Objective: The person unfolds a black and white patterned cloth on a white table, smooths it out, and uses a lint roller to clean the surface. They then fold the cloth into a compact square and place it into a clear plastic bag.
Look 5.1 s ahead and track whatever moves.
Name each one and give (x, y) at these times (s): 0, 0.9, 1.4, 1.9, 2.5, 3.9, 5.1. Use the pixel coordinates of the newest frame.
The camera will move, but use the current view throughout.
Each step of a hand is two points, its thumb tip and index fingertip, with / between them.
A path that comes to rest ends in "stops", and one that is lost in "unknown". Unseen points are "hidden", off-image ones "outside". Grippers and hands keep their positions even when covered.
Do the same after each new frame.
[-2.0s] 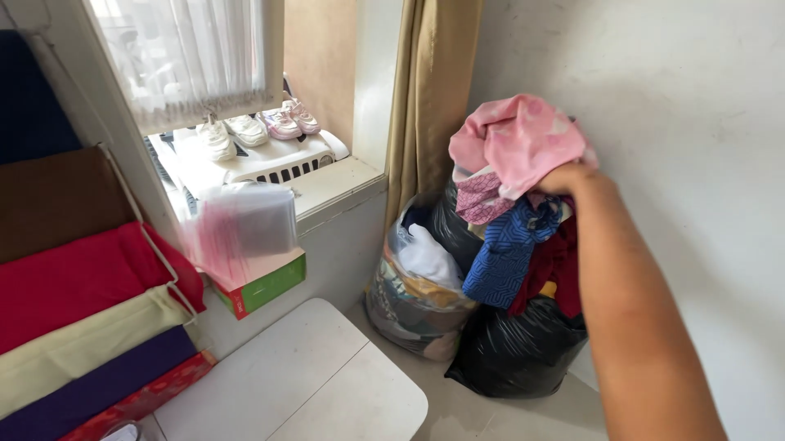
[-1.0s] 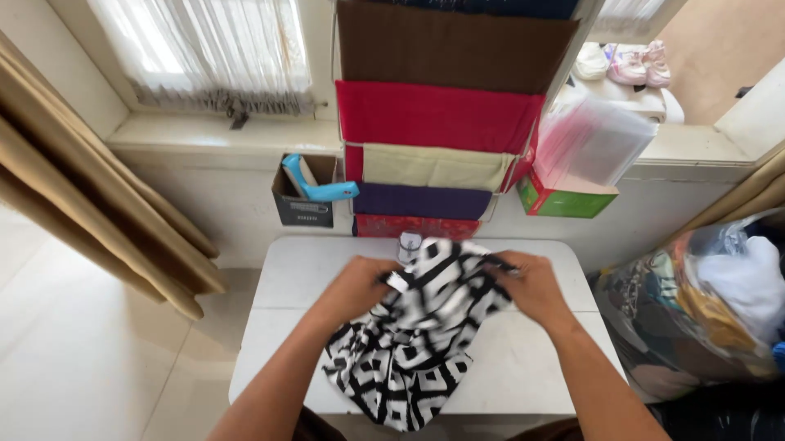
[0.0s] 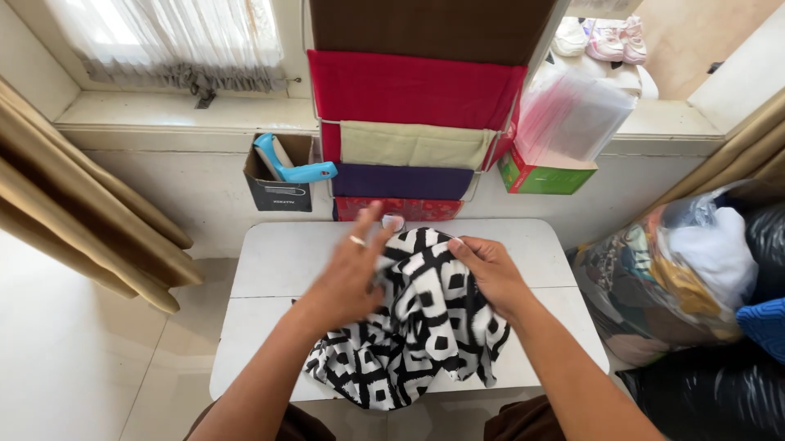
black and white patterned cloth: (411, 318) (404, 325) (397, 311) (395, 336) (374, 313) (339, 292) (336, 297)
left hand: (378, 286)/(394, 215) (397, 280)/(407, 234) (359, 240)/(377, 240) (417, 277)/(414, 226) (312, 213)/(314, 220) (88, 212)/(97, 221) (113, 228)/(114, 229)
right hand: (452, 248)/(443, 256) (460, 252)/(446, 248) (474, 276)/(475, 262) (445, 286)/(444, 287) (425, 302)/(425, 294) (518, 233)/(520, 222) (516, 236)/(517, 224)

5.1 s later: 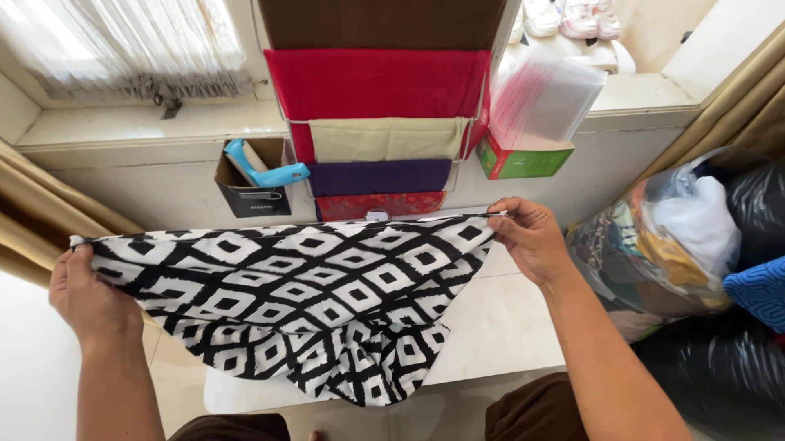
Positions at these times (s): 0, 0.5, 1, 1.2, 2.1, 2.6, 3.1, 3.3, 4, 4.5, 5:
black and white patterned cloth: (319, 300) (341, 315) (357, 347) (350, 342) (302, 311) (334, 312) (387, 310) (414, 322) (385, 298) (387, 302) (383, 311)
left hand: (83, 250)/(84, 250) (139, 256)/(110, 231) (398, 266)/(392, 250) (371, 247)/(374, 244) (47, 195)/(74, 204) outside/(4, 280) (209, 248)/(209, 232) (417, 299)/(403, 237) (305, 246)/(296, 247) (297, 273)/(294, 277) (304, 281)/(299, 290)
right hand: (495, 223)/(495, 211) (490, 226)/(492, 214) (405, 249)/(408, 233) (375, 301)/(379, 255) (468, 302)/(479, 283) (520, 280)/(542, 269) (478, 268)/(476, 256) (435, 290)/(437, 283) (470, 264)/(475, 260) (477, 223)/(478, 237) (463, 288)/(475, 264)

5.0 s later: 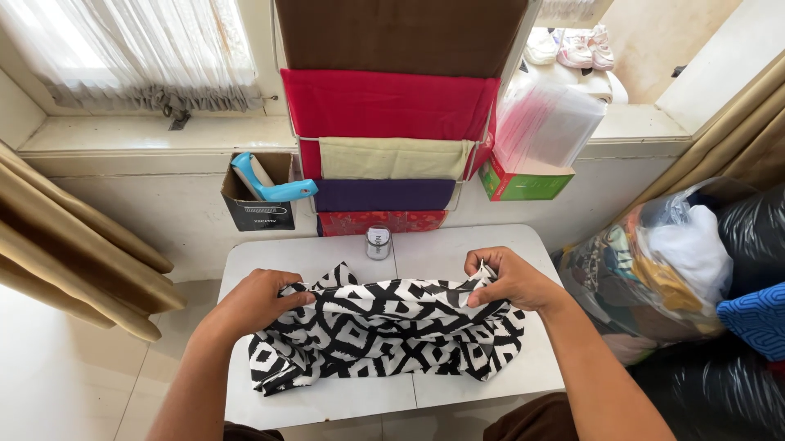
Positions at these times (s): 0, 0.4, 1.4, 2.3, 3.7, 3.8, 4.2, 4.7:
black and white patterned cloth: (386, 328) (389, 326) (395, 321) (388, 340) (407, 305) (393, 309) (388, 312) (395, 338)
left hand: (307, 297)/(302, 305) (306, 299)/(300, 307) (305, 306)/(303, 310) (420, 300)/(421, 287) (300, 236)/(313, 237) (294, 234)/(309, 236) (305, 239)/(304, 250) (353, 268)/(357, 271)
right hand: (467, 306)/(479, 282) (481, 243)/(485, 270) (485, 239)/(478, 240) (423, 297)/(420, 290) (541, 190)/(539, 198) (528, 201)/(525, 208) (468, 218)/(466, 220) (421, 266)/(412, 269)

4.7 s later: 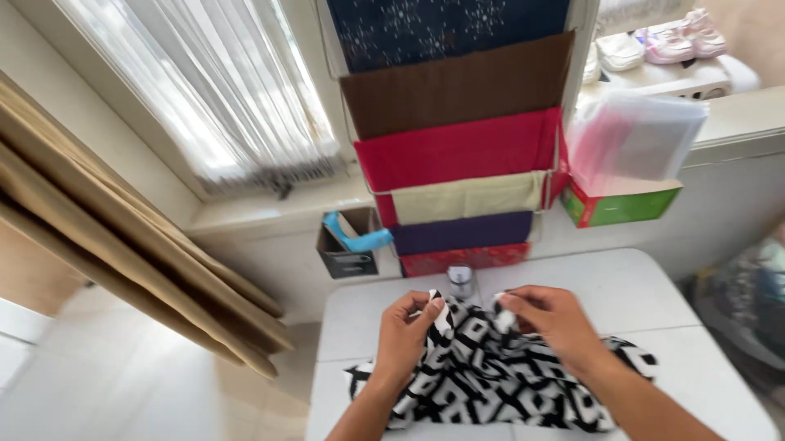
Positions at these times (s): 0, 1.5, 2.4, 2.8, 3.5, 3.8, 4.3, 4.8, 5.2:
black and white patterned cloth: (485, 374) (437, 375) (369, 373) (398, 339) (442, 301) (436, 326) (441, 334) (451, 320) (452, 393)
left hand: (438, 304)/(442, 307) (393, 437)/(390, 437) (207, 302)/(200, 303) (234, 249)/(228, 252) (247, 262)/(244, 263) (266, 295)/(267, 291) (275, 297)/(272, 295) (266, 283)/(257, 284) (252, 409)/(252, 410)
right hand: (505, 301)/(498, 304) (479, 387)/(476, 374) (537, 358)/(556, 347) (627, 288)/(625, 264) (725, 231)/(715, 213) (681, 267)/(677, 249) (669, 295)/(658, 267) (730, 243)/(724, 229) outside

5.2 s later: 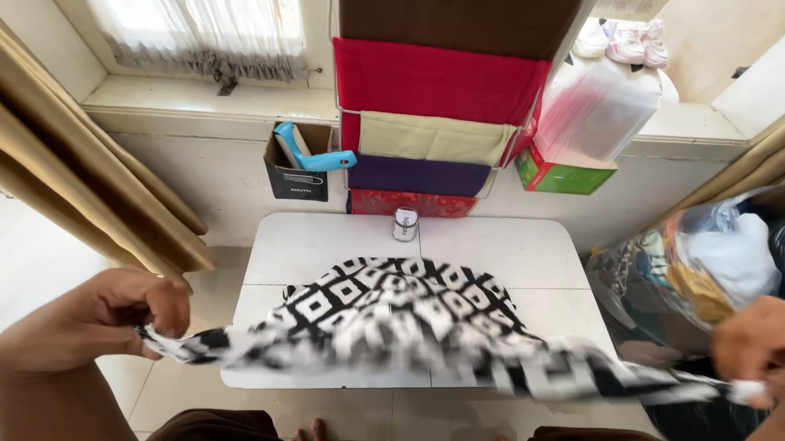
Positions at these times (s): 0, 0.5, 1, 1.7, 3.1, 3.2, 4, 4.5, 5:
black and white patterned cloth: (405, 328) (421, 265) (414, 262) (403, 329) (402, 318) (401, 319) (401, 323) stops
left hand: (174, 335)/(174, 336) (183, 163)/(170, 163) (138, 270)/(141, 255) (261, 273)/(261, 273) (291, 255)/(284, 253) (294, 257)/(286, 241) (282, 276)/(286, 265) (281, 284)/(289, 291) (296, 285)/(300, 276)
right hand: (722, 387)/(734, 380) (709, 180)/(728, 171) (722, 321)/(719, 307) (545, 283)/(540, 275) (505, 258)/(504, 252) (501, 265)/(509, 246) (514, 281)/(512, 271) (506, 293)/(504, 282) (505, 295)/(501, 286)

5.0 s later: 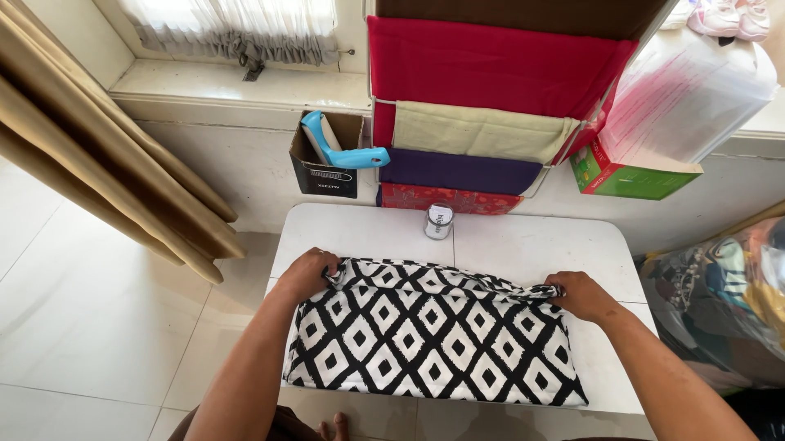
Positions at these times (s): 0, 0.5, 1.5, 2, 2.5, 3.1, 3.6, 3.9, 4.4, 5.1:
black and white patterned cloth: (434, 331) (436, 333) (434, 331) (435, 331) (437, 302) (451, 263) (452, 325) (440, 308) (444, 308) (433, 309)
left hand: (325, 281)/(330, 272) (324, 281)/(333, 271) (311, 261)/(309, 253) (322, 279)/(323, 264) (314, 249)/(317, 241) (288, 276)/(295, 271) (313, 252)/(318, 254) (333, 251)/(323, 225) (372, 352)/(374, 280) (388, 301)/(387, 266)
right hand: (551, 302)/(546, 291) (554, 303)/(544, 291) (547, 293)/(552, 287) (557, 274)/(557, 274) (593, 268)/(592, 273) (650, 290)/(635, 283) (624, 271)/(612, 267) (583, 282)/(591, 262) (581, 351)/(589, 352) (489, 298)/(490, 267)

